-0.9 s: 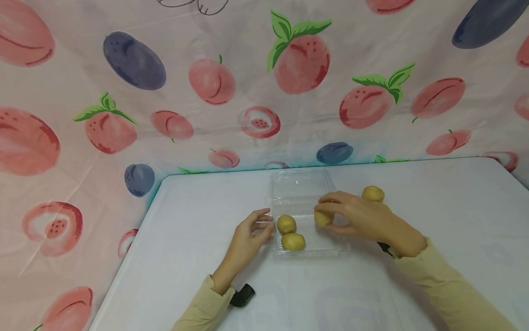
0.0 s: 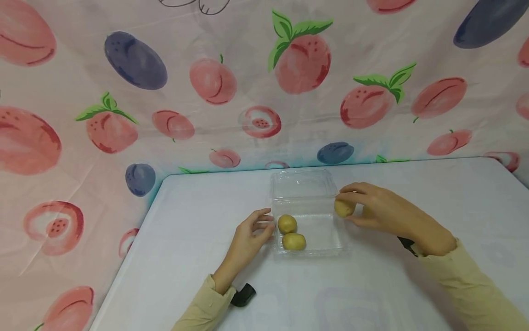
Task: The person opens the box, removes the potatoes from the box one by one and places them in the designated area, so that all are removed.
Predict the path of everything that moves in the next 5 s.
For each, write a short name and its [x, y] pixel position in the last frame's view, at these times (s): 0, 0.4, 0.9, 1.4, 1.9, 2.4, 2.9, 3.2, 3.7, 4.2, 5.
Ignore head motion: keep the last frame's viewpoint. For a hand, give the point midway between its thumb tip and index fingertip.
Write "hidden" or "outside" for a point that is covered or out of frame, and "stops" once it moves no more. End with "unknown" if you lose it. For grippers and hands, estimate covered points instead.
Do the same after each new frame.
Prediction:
yellow potato: [345, 208] [355, 205] [369, 203] [380, 201] [388, 197] [393, 195] [395, 196] [397, 198] [397, 201] stops
right hand: [343, 211] [356, 208] [367, 206] [378, 205] [385, 203] [390, 199] stops

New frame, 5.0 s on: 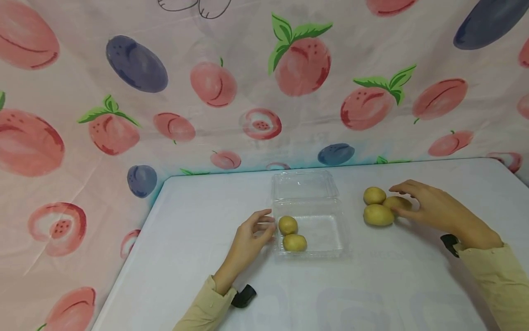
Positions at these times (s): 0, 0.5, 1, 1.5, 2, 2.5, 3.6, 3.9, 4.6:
right hand: [391, 202] [385, 201] [374, 203] [363, 206] [351, 209] [338, 217] [322, 228] [317, 231] [303, 236]

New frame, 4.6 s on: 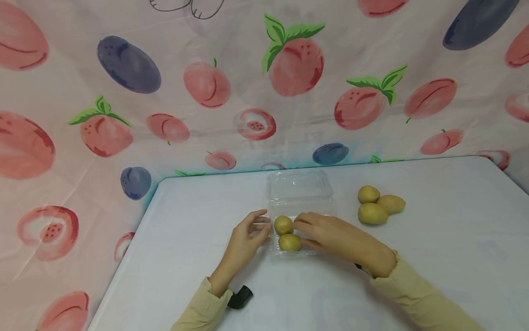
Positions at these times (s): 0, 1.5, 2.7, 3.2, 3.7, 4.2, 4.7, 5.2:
yellow potato: [290, 243] [290, 242] [291, 240] [294, 236] [304, 228] [314, 221] [323, 215] [332, 212]
right hand: [299, 236] [291, 242] [290, 240] [294, 237] [304, 229] [313, 222] [323, 219] [332, 216]

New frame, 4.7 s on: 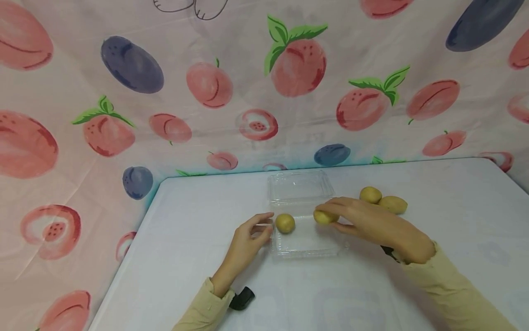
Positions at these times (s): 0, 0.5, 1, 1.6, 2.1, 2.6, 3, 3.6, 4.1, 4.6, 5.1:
yellow potato: [325, 216] [333, 212] [340, 209] [346, 205] [352, 200] [353, 198] [353, 198] [351, 200] stops
right hand: [324, 219] [333, 216] [340, 213] [346, 208] [353, 203] [351, 201] stops

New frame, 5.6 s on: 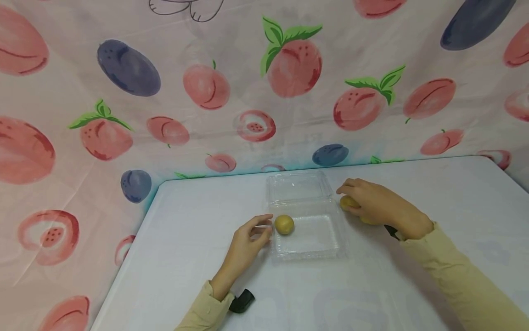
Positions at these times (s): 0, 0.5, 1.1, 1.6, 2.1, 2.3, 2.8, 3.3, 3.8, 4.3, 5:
right hand: [343, 202] [334, 201] [321, 206] [311, 211] [304, 215] [301, 217] [295, 218] [289, 221] [285, 225] stops

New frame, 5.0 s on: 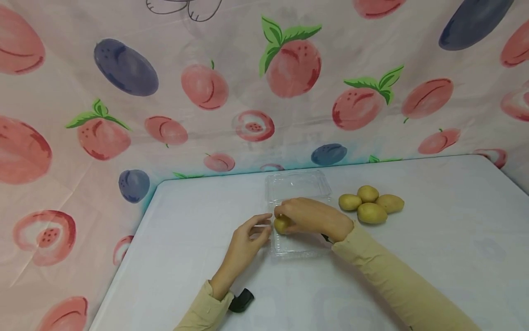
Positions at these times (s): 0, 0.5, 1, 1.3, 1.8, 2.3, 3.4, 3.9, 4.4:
round yellow potato: [283, 224] [283, 225] [285, 224] [289, 223] [293, 217] [303, 213] [326, 207] [335, 207] [343, 207]
right hand: [283, 228] [281, 225] [286, 227] [289, 225] [294, 219] [304, 217] [327, 211] [336, 210] [345, 210]

